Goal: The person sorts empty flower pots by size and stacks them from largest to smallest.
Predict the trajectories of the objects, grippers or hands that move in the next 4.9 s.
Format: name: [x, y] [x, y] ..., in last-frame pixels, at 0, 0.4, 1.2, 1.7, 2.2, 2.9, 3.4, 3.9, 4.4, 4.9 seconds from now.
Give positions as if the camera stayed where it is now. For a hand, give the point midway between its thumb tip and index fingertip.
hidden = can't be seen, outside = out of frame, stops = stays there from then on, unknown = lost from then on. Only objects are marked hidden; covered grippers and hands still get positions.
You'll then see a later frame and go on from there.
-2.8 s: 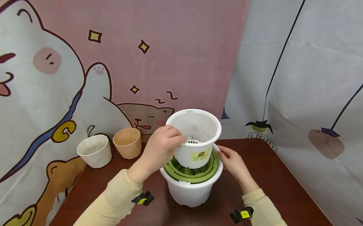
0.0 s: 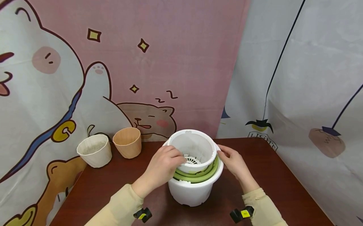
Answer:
left hand: [187, 162] [187, 166] [183, 162] [165, 153] [153, 152] [145, 144] [139, 139] [139, 142] [139, 144] [139, 147]

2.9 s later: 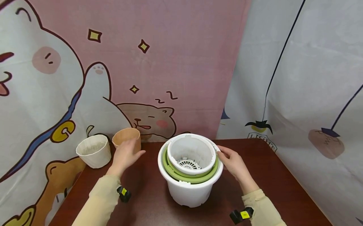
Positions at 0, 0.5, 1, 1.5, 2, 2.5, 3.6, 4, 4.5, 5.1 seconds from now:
orange faceted flower pot: [127, 143] [127, 143] [127, 143] [127, 143] [129, 144] [132, 147] [138, 152] [141, 149] [146, 141] [153, 128]
left hand: [144, 144] [139, 140] [139, 142] [139, 145] [138, 148] [139, 150] [141, 155] [144, 153] [146, 146] [151, 135]

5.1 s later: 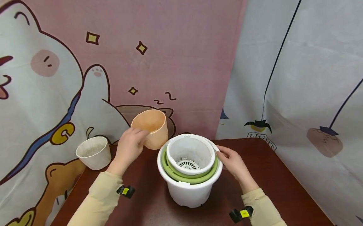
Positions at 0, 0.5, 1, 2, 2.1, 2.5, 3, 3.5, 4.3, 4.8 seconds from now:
orange faceted flower pot: [151, 129] [154, 118] [162, 114] [187, 132] [188, 136] [192, 146] [192, 151] stops
left hand: [150, 136] [152, 127] [158, 125] [180, 141] [182, 143] [187, 151] [187, 157] [187, 159] [187, 160] [181, 155]

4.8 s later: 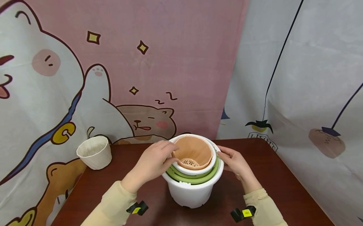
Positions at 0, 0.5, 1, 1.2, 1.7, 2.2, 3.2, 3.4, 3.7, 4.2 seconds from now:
left hand: [182, 155] [169, 153] [158, 154] [155, 155] [144, 157] [130, 157] [109, 149] [108, 149] [108, 152] [107, 155]

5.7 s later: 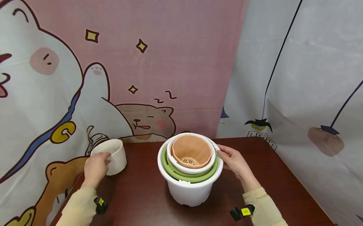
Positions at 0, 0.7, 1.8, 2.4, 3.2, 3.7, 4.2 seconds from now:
cream faceted flower pot: [109, 156] [125, 146] [145, 122] [168, 122] [191, 137] [193, 141] [194, 145]
left hand: [113, 159] [125, 150] [141, 133] [162, 135] [183, 145] [184, 149] [187, 153]

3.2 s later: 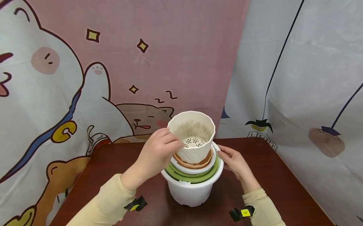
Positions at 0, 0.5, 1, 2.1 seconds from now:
cream faceted flower pot: [192, 137] [193, 142] [194, 145] [194, 146]
left hand: [184, 145] [185, 149] [188, 153] unknown

